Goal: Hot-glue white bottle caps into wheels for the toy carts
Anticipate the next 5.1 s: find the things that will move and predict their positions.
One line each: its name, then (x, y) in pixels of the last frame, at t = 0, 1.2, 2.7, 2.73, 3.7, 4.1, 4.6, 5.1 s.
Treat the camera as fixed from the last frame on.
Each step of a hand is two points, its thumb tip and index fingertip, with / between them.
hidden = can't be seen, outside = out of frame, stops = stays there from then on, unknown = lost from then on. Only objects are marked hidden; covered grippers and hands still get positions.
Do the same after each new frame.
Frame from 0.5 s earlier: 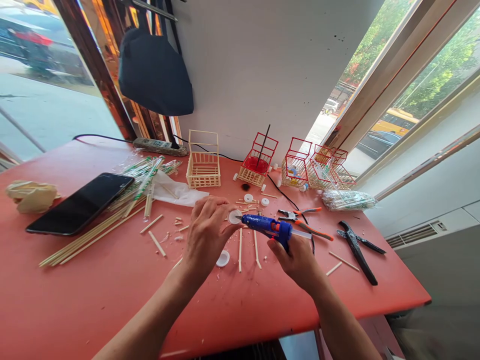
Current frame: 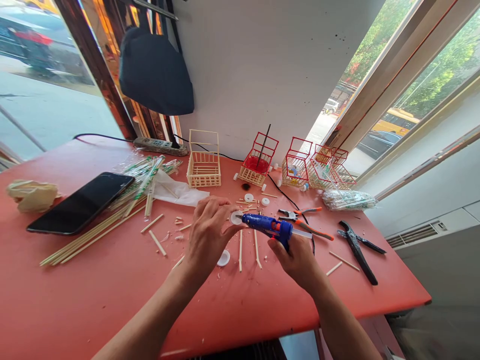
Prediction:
blue hot glue gun: (270, 228) (271, 227) (269, 230) (269, 229) (283, 219) (303, 215) (333, 212) (367, 243)
left hand: (243, 219)/(237, 210) (244, 219)/(238, 210) (241, 217)/(239, 211) (241, 217)/(239, 211) (243, 220)/(240, 209) (251, 226)/(244, 214) (251, 227)/(242, 214) (254, 235)/(240, 215)
right hand: (270, 237)/(283, 251) (270, 237)/(284, 250) (269, 239)/(281, 252) (269, 239)/(281, 252) (287, 227)/(285, 249) (317, 223)/(295, 241) (333, 227)/(308, 222) (361, 248)/(365, 248)

